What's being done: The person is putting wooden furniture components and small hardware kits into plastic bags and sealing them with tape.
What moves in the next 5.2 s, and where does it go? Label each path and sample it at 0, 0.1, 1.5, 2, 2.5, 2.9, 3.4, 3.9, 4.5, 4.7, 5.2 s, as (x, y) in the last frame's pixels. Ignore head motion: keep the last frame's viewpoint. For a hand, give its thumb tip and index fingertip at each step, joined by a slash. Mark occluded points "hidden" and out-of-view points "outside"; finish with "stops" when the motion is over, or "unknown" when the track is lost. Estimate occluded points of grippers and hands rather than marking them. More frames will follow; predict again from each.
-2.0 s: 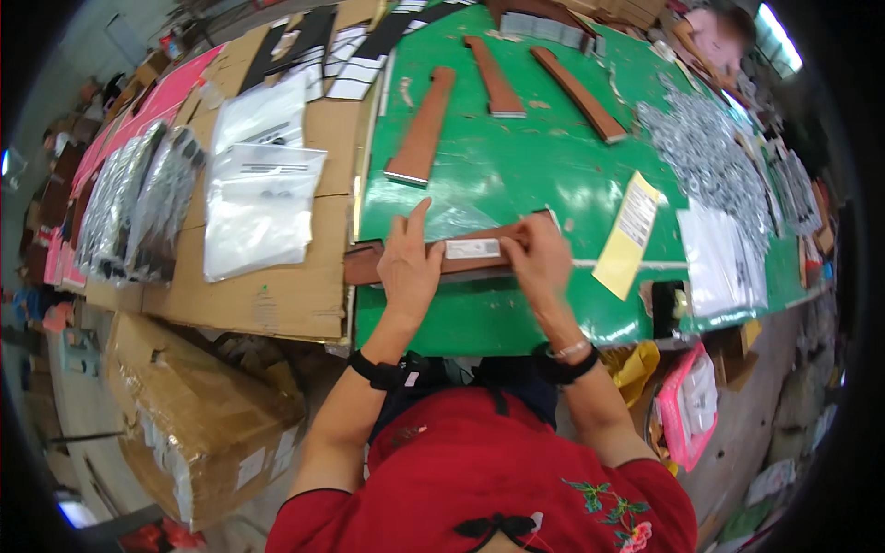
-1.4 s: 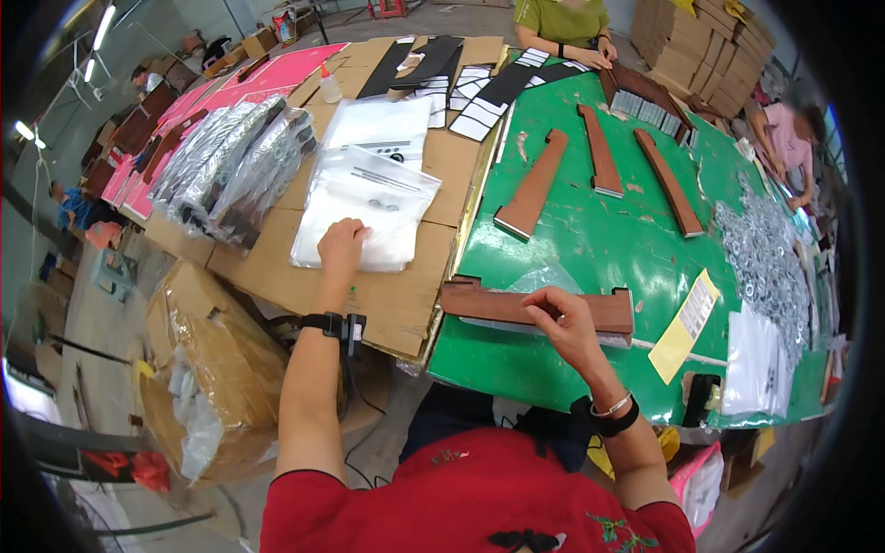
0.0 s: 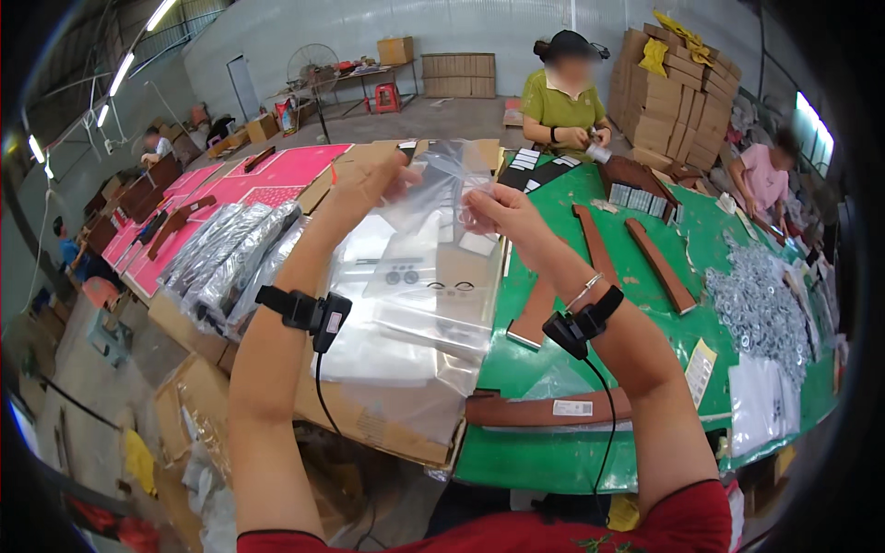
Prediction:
large clear plastic bag: (422, 283) (420, 286) (301, 276) (311, 322) (353, 307) (337, 262) (391, 390) (412, 433) (444, 452) (447, 453) (503, 459)
large clear plastic bag: (440, 297) (433, 298) (456, 297) (461, 308) (506, 280) stops
stack of clear plastic bags: (380, 311) (380, 311) (380, 311) (392, 303) (437, 291) (430, 287) stops
small clear hardware kit bag: (560, 387) (560, 387) (560, 387) (560, 387) (560, 387) (560, 387) (560, 387) (560, 387) (544, 378) (559, 393) (558, 402)
left hand: (407, 161)/(413, 184) (411, 191)/(413, 191) (281, 246)/(282, 249) (340, 281)/(337, 272) (382, 269)/(379, 262) (305, 225)/(304, 232) (483, 416)/(462, 408) (361, 443)/(368, 435) (537, 423)/(559, 395) (550, 429)/(554, 404) (543, 405)/(557, 414)
right hand: (470, 193)/(460, 204) (471, 198)/(461, 206) (467, 290)/(481, 253) (426, 274)/(443, 251) (483, 249)/(493, 233) (445, 316)/(437, 277) (467, 381)/(465, 391) (503, 448)/(500, 425) (545, 364)/(549, 359) (564, 378)/(568, 374) (566, 405)/(574, 398)

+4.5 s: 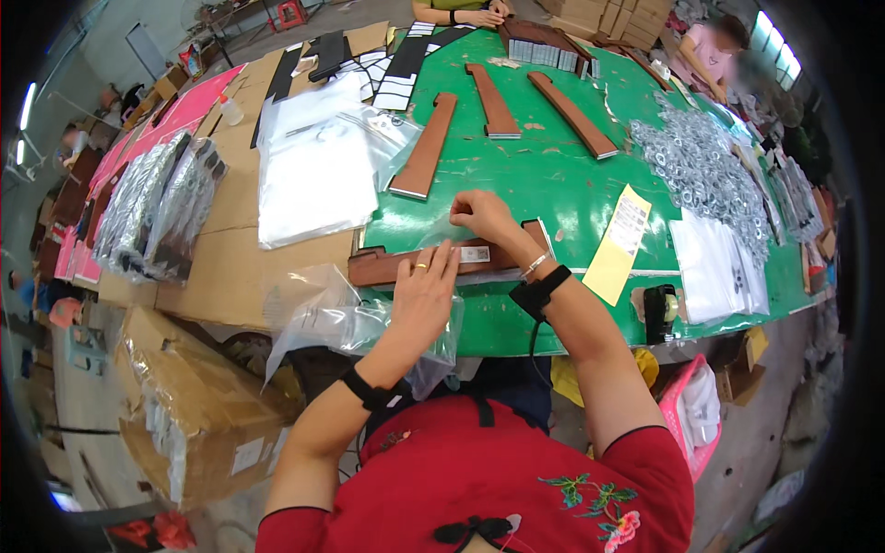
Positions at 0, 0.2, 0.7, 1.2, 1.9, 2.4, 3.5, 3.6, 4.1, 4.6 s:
bundle of brown wooden furniture legs: (449, 260) (453, 260) (451, 262) (455, 271) (458, 288) (460, 287) (449, 334) (449, 328) (438, 276) (429, 242)
white sticker label: (472, 254) (470, 254) (462, 253) (467, 269) hidden hidden (476, 349) (472, 341) (447, 280) (439, 272)
large clear plastic bag: (346, 325) (351, 326) (426, 330) (420, 340) (389, 346) (387, 343) (325, 223) (327, 228) (418, 227) (437, 209)
small clear hardware kit bag: (449, 235) (460, 246) (459, 256) (447, 266) (446, 286) (449, 285) (467, 332) (463, 325) hidden hidden
left hand: (443, 283)/(458, 248) (459, 288)/(458, 260) (457, 266)/(476, 276) (465, 282)/(481, 291) (369, 309)/(344, 278) (368, 303)/(348, 274) (356, 224)/(361, 205) (359, 233)/(362, 214) (459, 322)/(471, 301) (402, 313)/(381, 257)
right hand: (452, 222)/(456, 217) (467, 231)/(472, 227) (474, 260)/(483, 252) (472, 286)/(471, 255) (477, 305)/(465, 264) (478, 306)/(464, 260) (469, 352)/(460, 316) (461, 343)/(454, 316) (445, 276)/(435, 281) (430, 284)/(442, 244)

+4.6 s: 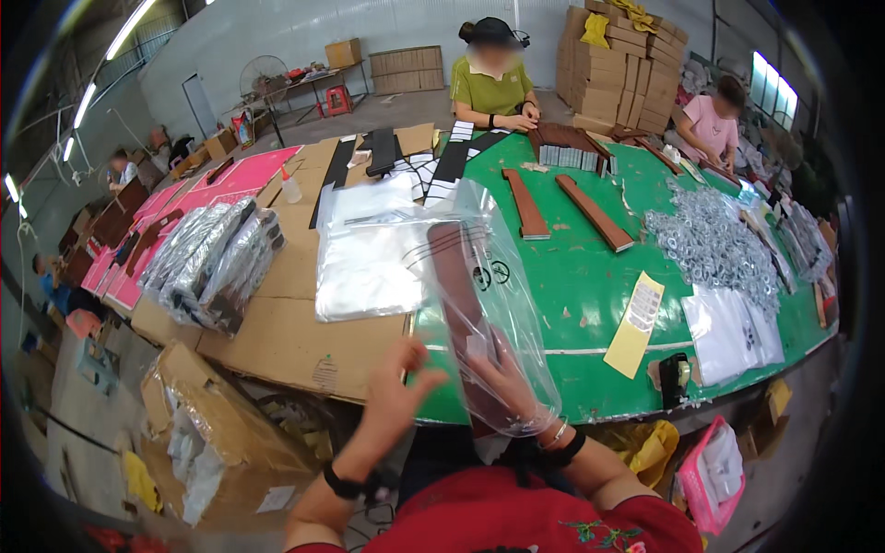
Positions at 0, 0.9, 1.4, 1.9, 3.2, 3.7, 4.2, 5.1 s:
bundle of brown wooden furniture legs: (470, 325) (505, 317) (501, 309) (532, 306) (517, 321) (507, 350) (525, 314) (522, 322)
white sticker label: (478, 350) hidden hidden hidden hidden hidden (518, 305) (516, 314)
large clear plastic bag: (477, 297) (509, 307) (501, 309) (532, 312) (503, 298) (490, 333) (510, 319) (507, 376)
small clear hardware kit bag: hidden hidden hidden hidden (521, 318) (517, 350) (522, 326) (532, 332)
left hand: (447, 382)/(430, 335) (488, 383)/(489, 334) (480, 382)/(478, 342) (488, 364)/(473, 322) (388, 267)/(415, 280) (387, 267)/(412, 281) (391, 326)/(408, 331) (349, 379)/(355, 377)
right hand: (470, 361)/(479, 328) (501, 401)/(497, 366) (537, 366)/(552, 296) (536, 301)/(529, 315) (584, 253)/(585, 252) (559, 362)/(557, 338) (560, 316)/(559, 316) (674, 286)/(681, 286)

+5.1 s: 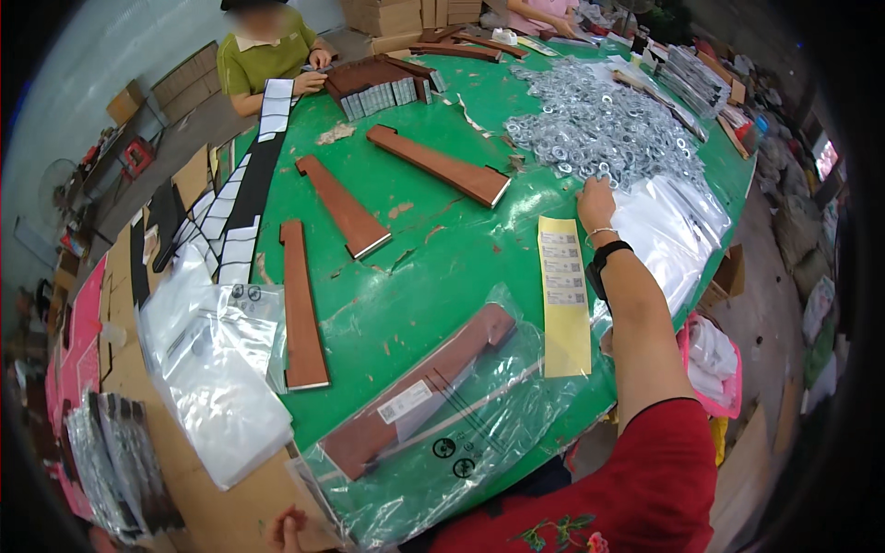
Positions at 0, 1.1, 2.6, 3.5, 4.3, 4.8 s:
large clear plastic bag: (436, 429) (414, 452) (420, 454) (420, 435) stops
small metal washers: (599, 177) (331, 486) hidden hidden hidden hidden
left hand: (292, 521)/(295, 510) (333, 482)/(336, 467) (304, 504)/(326, 477) (293, 443)/(300, 444) (289, 433)/(288, 430) (294, 442)/(271, 418)
right hand: (578, 192)/(586, 188) (431, 445)/(426, 438) (411, 453)/(390, 435) (345, 447)/(321, 420) stops

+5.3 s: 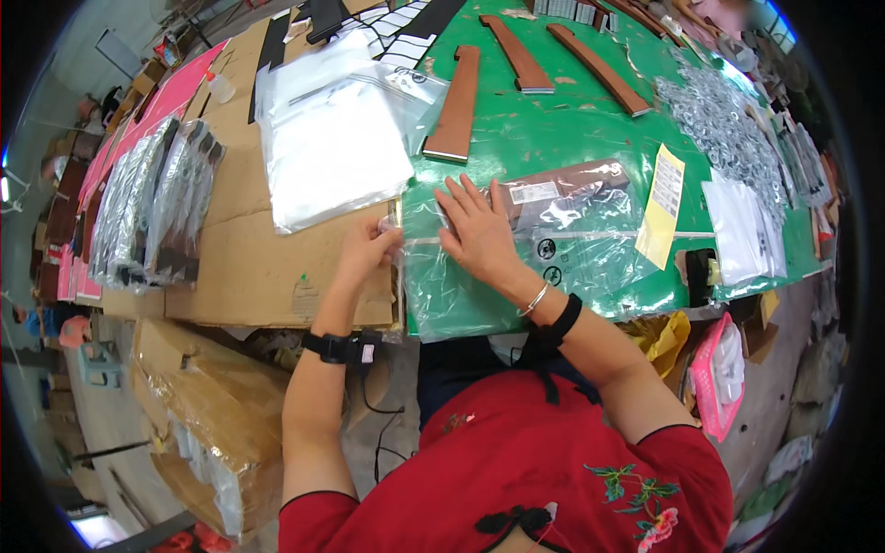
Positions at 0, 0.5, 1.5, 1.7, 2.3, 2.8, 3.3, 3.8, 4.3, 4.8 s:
bundle of brown wooden furniture legs: (539, 195) (539, 195) (539, 195) (539, 195) (539, 195) (539, 195) (539, 195) (539, 195) (539, 195) (559, 209)
white sticker label: (534, 192) (534, 192) (534, 192) (534, 192) (534, 192) (534, 192) (534, 192) (534, 192) (534, 192) (551, 208)
large clear plastic bag: (520, 252) (529, 242) (555, 231) (556, 233) (557, 226) (563, 222) (561, 217) (564, 215) (564, 213) (574, 221)
left hand: (400, 231)/(397, 230) (403, 216)/(398, 221) (467, 195)/(461, 202) (461, 176)/(466, 202) (435, 196)/(445, 202) (489, 230)/(487, 216) (506, 238)/(491, 215) (511, 249)/(492, 214) (496, 235)/(489, 216) (503, 254)/(497, 235)
right hand: (441, 231)/(440, 190) (435, 233)/(436, 192) (489, 220)/(486, 178) (496, 226)/(475, 203) (506, 238)/(502, 234) (516, 238)/(517, 225) (530, 311)/(532, 313) (518, 339)/(512, 299) (530, 294)/(537, 288) (502, 279)/(514, 274)

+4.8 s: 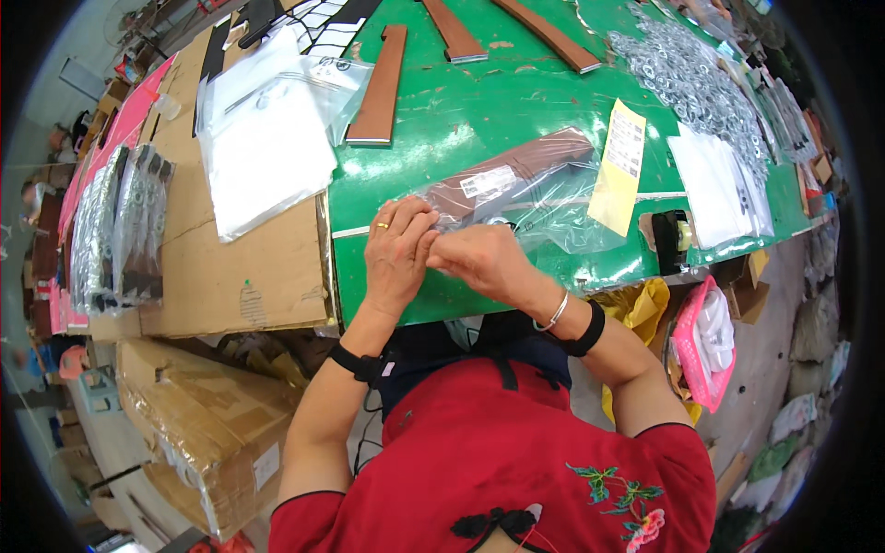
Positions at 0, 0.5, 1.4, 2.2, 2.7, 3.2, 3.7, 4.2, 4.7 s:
bundle of brown wooden furniture legs: (498, 181) (477, 176) (485, 170) (486, 184) (501, 187) (514, 192) (517, 205) stops
white sticker label: (488, 181) (477, 173) (492, 165) (499, 177) (510, 182) (502, 186) hidden hidden hidden
left hand: (440, 235)/(432, 216) (443, 255)/(437, 229) (436, 241)/(430, 220) (466, 253)/(390, 179) (431, 209)/(402, 189) (414, 199)/(410, 202) stops
right hand: (434, 264)/(448, 256) (425, 239)/(425, 225) (438, 205)/(441, 195) (438, 201)/(440, 195) (432, 194)/(435, 189) (529, 255)/(538, 216) (552, 136)/(554, 128) (490, 247)/(505, 222) (489, 244)/(496, 223)

